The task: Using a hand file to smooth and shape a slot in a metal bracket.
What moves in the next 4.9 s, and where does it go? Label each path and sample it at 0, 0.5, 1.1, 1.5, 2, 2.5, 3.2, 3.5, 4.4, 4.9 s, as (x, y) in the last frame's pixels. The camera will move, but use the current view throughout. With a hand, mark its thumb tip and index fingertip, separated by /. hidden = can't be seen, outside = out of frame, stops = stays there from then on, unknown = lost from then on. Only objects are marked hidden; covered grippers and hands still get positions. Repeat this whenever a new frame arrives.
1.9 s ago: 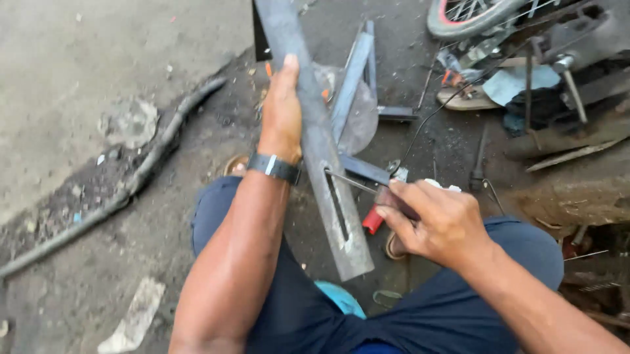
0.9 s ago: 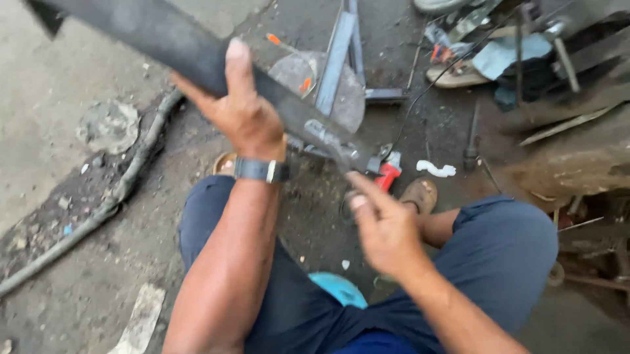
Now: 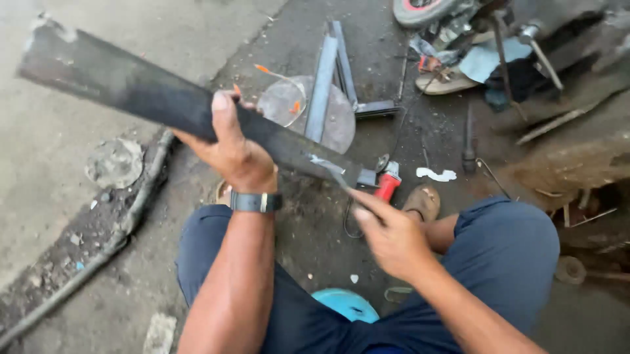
slotted L-shaped steel bracket: (202, 110) (261, 130) (273, 103) (256, 80) (241, 78) (275, 99) (283, 120) (279, 128) (272, 138) (285, 147)
hand file with wooden handle: (351, 193) (378, 177) (365, 155) (382, 160) (377, 192) (361, 165) (380, 227) (369, 188) (341, 209) (349, 228)
left hand: (220, 102)/(177, 95) (247, 89)/(235, 92) (286, 80)/(269, 77) (271, 84)/(298, 49) (239, 90)/(256, 70) (266, 78)/(279, 65) (268, 74)/(267, 84) (263, 78)/(279, 96) (253, 87)/(265, 99) (270, 93)/(278, 101)
right hand: (359, 211)/(352, 191) (370, 218)/(370, 190) (362, 178)/(360, 162) (368, 191)/(372, 173) (371, 213)/(369, 192) (344, 200)/(367, 190) (394, 250)/(389, 214) (382, 228)/(371, 207) (353, 224)/(346, 199) (350, 239)/(355, 235)

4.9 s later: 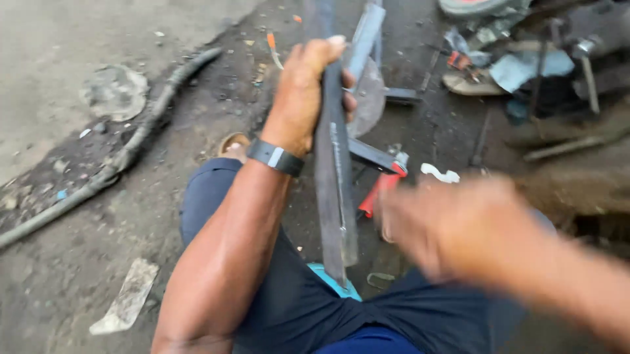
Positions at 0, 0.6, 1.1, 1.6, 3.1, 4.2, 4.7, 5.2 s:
slotted L-shaped steel bracket: (332, 108) (343, 114) (339, 96) (321, 70) (279, 62) (288, 51) (280, 69) (313, 61)
hand file with wooden handle: (389, 205) (388, 173) (401, 226) (373, 188) (474, 150) (393, 138) (424, 158) (432, 187)
left hand: (334, 43)/(334, 57) (352, 64)/(344, 70) (335, 43)/(328, 48) (320, 59)/(314, 34) (237, 24)/(294, 22) (272, 18)/(317, 19) (224, 21)/outside (282, 18)/(338, 25)
right hand: (390, 215)/(392, 213) (389, 181)/(395, 164) (408, 245)/(399, 229) (386, 221)/(385, 189) (464, 184)/(437, 159) (386, 171)/(404, 163) (429, 177)/(414, 164) (439, 221)/(448, 193)

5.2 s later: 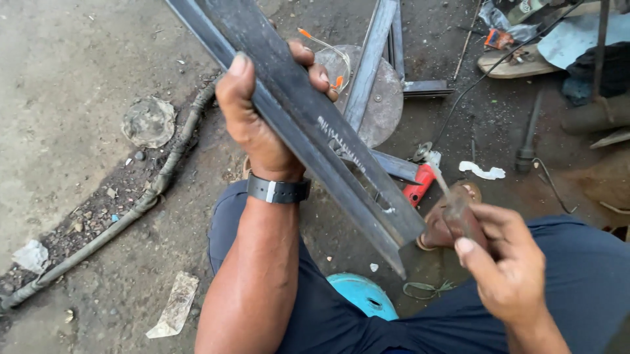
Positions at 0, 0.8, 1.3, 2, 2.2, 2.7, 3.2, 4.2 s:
slotted L-shaped steel bracket: (283, 98) (277, 104) (270, 93) (279, 93) (262, 94) (252, 103) (299, 57) (255, 117)
hand file with wooden handle: (453, 205) (414, 232) (396, 209) (385, 191) (399, 208) (439, 167) (460, 205) (484, 185)
left hand: (239, 63)/(308, 55) (254, 77)/(251, 59) (264, 84)/(260, 63) (269, 87)/(263, 70) (247, 79)/(248, 70) (197, 78)/(235, 15) (257, 5)/outside (224, 59)/(227, 54)
right hand: (463, 244)/(474, 210) (430, 266)/(437, 228) (409, 240)/(404, 207) (377, 210)/(378, 184) (414, 244)/(401, 214) (442, 202)/(404, 187) (420, 192)/(440, 190) (442, 230)/(431, 202)

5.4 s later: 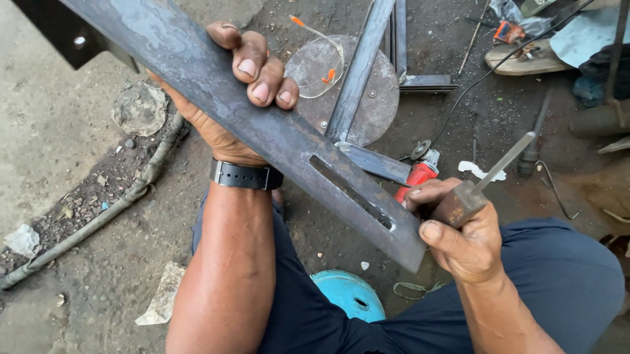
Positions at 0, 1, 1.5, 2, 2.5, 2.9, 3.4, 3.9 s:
slotted L-shaped steel bracket: (236, 103) (273, 93) (283, 95) (256, 108) (232, 122) (230, 127) (259, 127) (312, 97)
hand file with wooden handle: (472, 193) (413, 215) (399, 203) (443, 187) (462, 205) (454, 212) (425, 225) (414, 231)
left hand: (155, 71)/(227, 37) (194, 54)/(288, 47) (218, 52)/(308, 54) (195, 82)/(281, 68) (209, 57)/(218, 72) (222, 65)/(227, 70) (215, 75)/(280, 15) (271, 11)/(364, 7)
right hand: (428, 229)/(419, 197) (392, 236)/(394, 206) (387, 233)/(386, 204) (412, 228)/(410, 207) (425, 252)/(412, 226) (417, 259)/(406, 231) (389, 267)/(385, 242) (373, 265)/(374, 244)

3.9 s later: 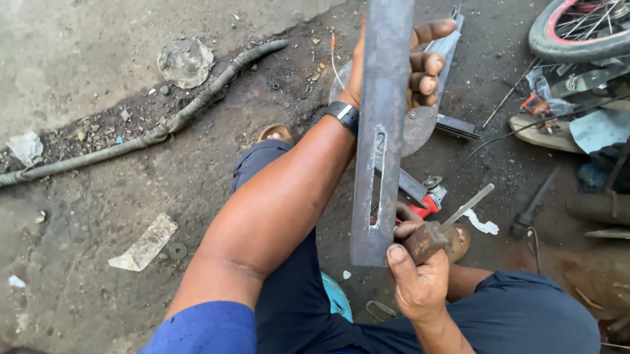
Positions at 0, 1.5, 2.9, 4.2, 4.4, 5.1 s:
slotted L-shaped steel bracket: (386, 88) (367, 90) (366, 104) (351, 129) (349, 133) (367, 109)
hand file with wooden handle: (440, 230) (438, 212) (372, 228) (365, 267) (347, 255) (423, 272)
left hand: (372, 6)/(450, 29) (368, 5)/(365, 11) (401, 39)/(389, 33) unknown
right hand: (395, 249)/(396, 234) (397, 230)/(398, 209) (375, 245)/(378, 230) (363, 280)/(364, 258) (352, 273)/(354, 251) (424, 282)/(426, 266)

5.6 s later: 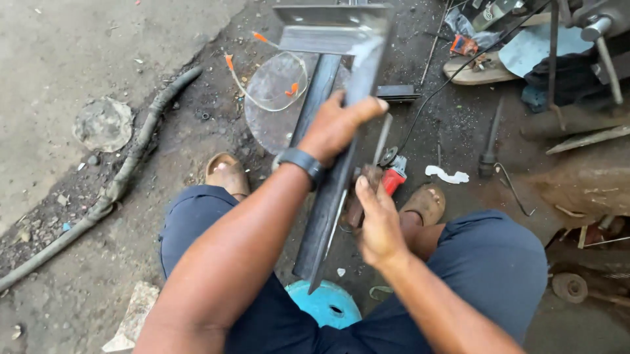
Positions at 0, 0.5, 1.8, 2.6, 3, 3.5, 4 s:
slotted L-shaped steel bracket: (349, 133) (369, 147) (338, 166) (326, 173) (323, 168) stops
hand file with wooden handle: (372, 172) (381, 174) (353, 176) (323, 253) (309, 258) (299, 244) (304, 243)
left hand: (387, 104)/(364, 101) (405, 128)/(379, 129) (276, 217)/(286, 229) (256, 192)/(266, 210) (253, 195)/(257, 208) (248, 195)/(255, 210) (251, 198)/(259, 214)
right hand: (359, 183)/(356, 172) (357, 182)/(367, 168) (343, 176)/(350, 167) (325, 268)/(327, 246) (315, 272)/(315, 249) (296, 254)/(298, 232) (295, 250)/(298, 230)

